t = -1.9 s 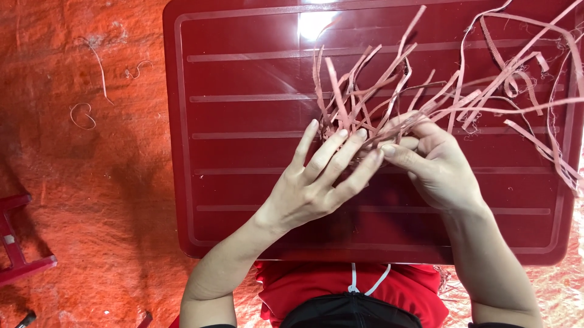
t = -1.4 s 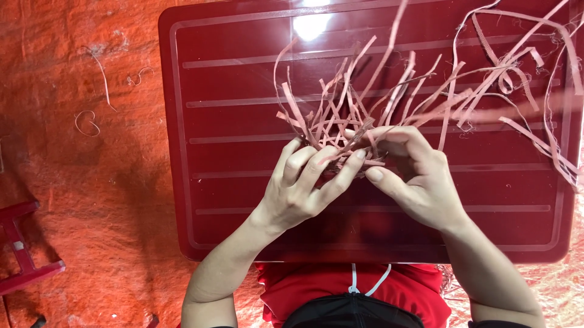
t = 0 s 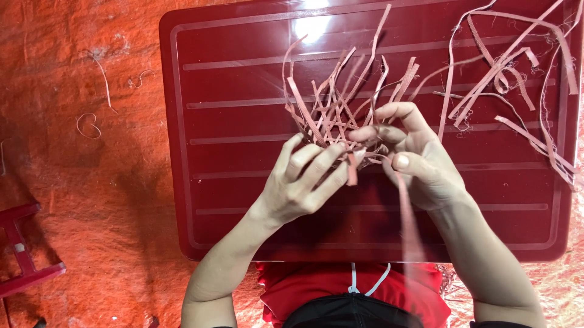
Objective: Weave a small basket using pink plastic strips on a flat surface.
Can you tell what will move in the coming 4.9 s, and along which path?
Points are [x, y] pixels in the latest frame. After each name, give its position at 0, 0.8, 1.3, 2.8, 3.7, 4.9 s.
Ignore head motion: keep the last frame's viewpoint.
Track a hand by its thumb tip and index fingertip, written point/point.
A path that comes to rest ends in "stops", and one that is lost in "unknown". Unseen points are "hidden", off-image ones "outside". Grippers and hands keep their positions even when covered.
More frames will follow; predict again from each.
partly woven pink strip basket: [343, 139] [339, 139] [338, 137] [326, 123] [370, 113] [338, 154]
left hand: [353, 159]/[342, 164] [338, 148]/[347, 144] [342, 153]/[341, 157] [321, 149]/[308, 127] [300, 139]/[310, 138] [286, 139]/[322, 108]
right hand: [392, 159]/[381, 119] [387, 166]/[384, 157] [378, 133]/[368, 102] [373, 162]/[378, 141] [419, 131]/[437, 92] [385, 154]/[373, 109]

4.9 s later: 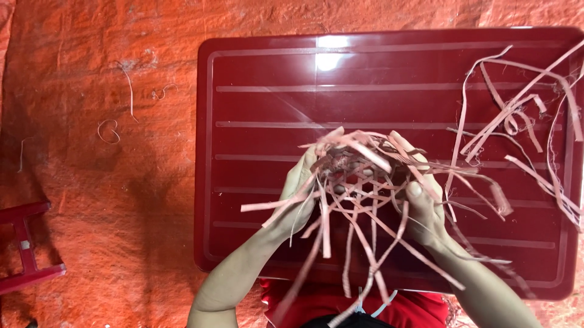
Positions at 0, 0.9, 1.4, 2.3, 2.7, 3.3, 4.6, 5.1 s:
partly woven pink strip basket: [360, 178] [375, 193] [377, 197] [361, 217] [366, 209] [367, 194] [357, 220] [347, 180]
left hand: [313, 160]/[346, 134] [327, 198]/[346, 152] [325, 197]/[353, 155] [336, 202]/[341, 189] [334, 193]/[337, 183] [323, 174]/[331, 166] [332, 191]/[343, 172] [315, 160]/[323, 135]
right hand: [405, 182]/[394, 139] [423, 183]/[402, 149] [429, 186]/[401, 154] [391, 189]/[360, 172] [401, 166]/[366, 156] [400, 181]/[381, 153] [382, 184]/[359, 174] [407, 204]/[373, 142]

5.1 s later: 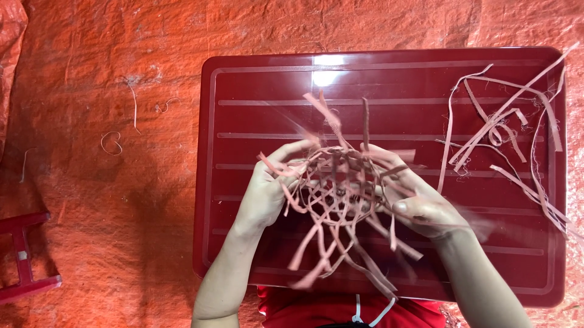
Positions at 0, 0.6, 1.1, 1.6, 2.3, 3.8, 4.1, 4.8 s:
partly woven pink strip basket: [339, 185] [348, 192] [354, 195] [358, 214] [355, 211] [370, 202] [370, 204] [372, 207]
left hand: [309, 166]/[317, 142] [316, 169]/[322, 147] [310, 188]/[325, 158] [316, 195]/[323, 185] [314, 188]/[322, 163] [324, 221]/[341, 167] [324, 221]/[344, 173] [314, 226]/[341, 171]
right hand: [395, 206]/[364, 149] [397, 224]/[366, 155] [399, 212]/[376, 150] [406, 220]/[372, 173] [402, 217]/[375, 169] [419, 178]/[399, 211] [422, 225]/[393, 182] [421, 215]/[395, 179]

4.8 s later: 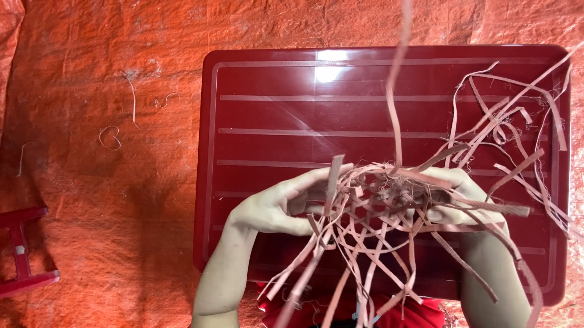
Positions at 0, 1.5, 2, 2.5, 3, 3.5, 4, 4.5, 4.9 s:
partly woven pink strip basket: [376, 206] [369, 201] [373, 207] [371, 192] [372, 209] [368, 228] [365, 233] [367, 187] [356, 145]
left hand: [318, 224]/[346, 169] [331, 207]/[346, 162] [327, 212]/[346, 170] [330, 205]/[347, 158] [318, 216]/[351, 174] [329, 216]/[344, 202] [331, 217]/[342, 206] [317, 187]/[329, 175] [317, 161]/[320, 149]
right hand: [425, 214]/[399, 178] [425, 203]/[405, 181] [430, 221]/[389, 168] [422, 178]/[397, 159] [425, 230]/[387, 167] [416, 243]/[379, 187] [417, 244]/[402, 186] [410, 195]/[391, 155] [387, 198]/[402, 134]

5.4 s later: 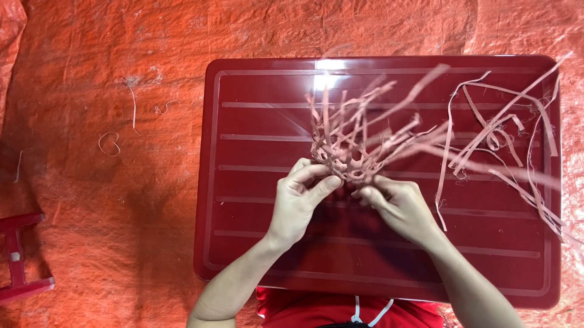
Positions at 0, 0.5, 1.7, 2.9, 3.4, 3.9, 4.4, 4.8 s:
partly woven pink strip basket: [349, 157] [357, 157] [370, 195] [362, 191] [368, 182] [365, 175] [361, 171] [362, 170]
left hand: [338, 180]/[337, 172] [355, 197]/[352, 179] [368, 225]/[367, 192] [371, 222]/[371, 201] [365, 210]/[366, 186] [356, 196]/[357, 188] [351, 194]/[357, 196] [353, 192]/[360, 201]
right hand: [362, 185]/[359, 194] [386, 179]/[388, 182] [392, 214]/[385, 214] [389, 206]/[382, 198] [399, 189]/[391, 182] [394, 179]/[397, 173] [399, 177]/[399, 180] [401, 174]/[402, 176]

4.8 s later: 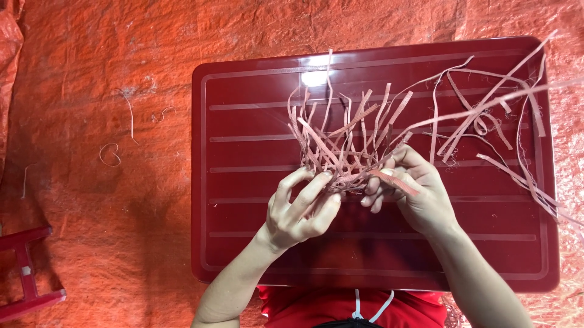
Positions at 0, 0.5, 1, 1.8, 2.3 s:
left hand: [333, 190]/[339, 198] [336, 189]/[336, 172] [340, 193]/[338, 176] [336, 197]/[333, 178] [334, 196]/[364, 183]
right hand: [383, 168]/[385, 170] [374, 183]/[369, 184] [376, 184]/[374, 192] [376, 190]/[366, 188] [373, 189]/[362, 187]

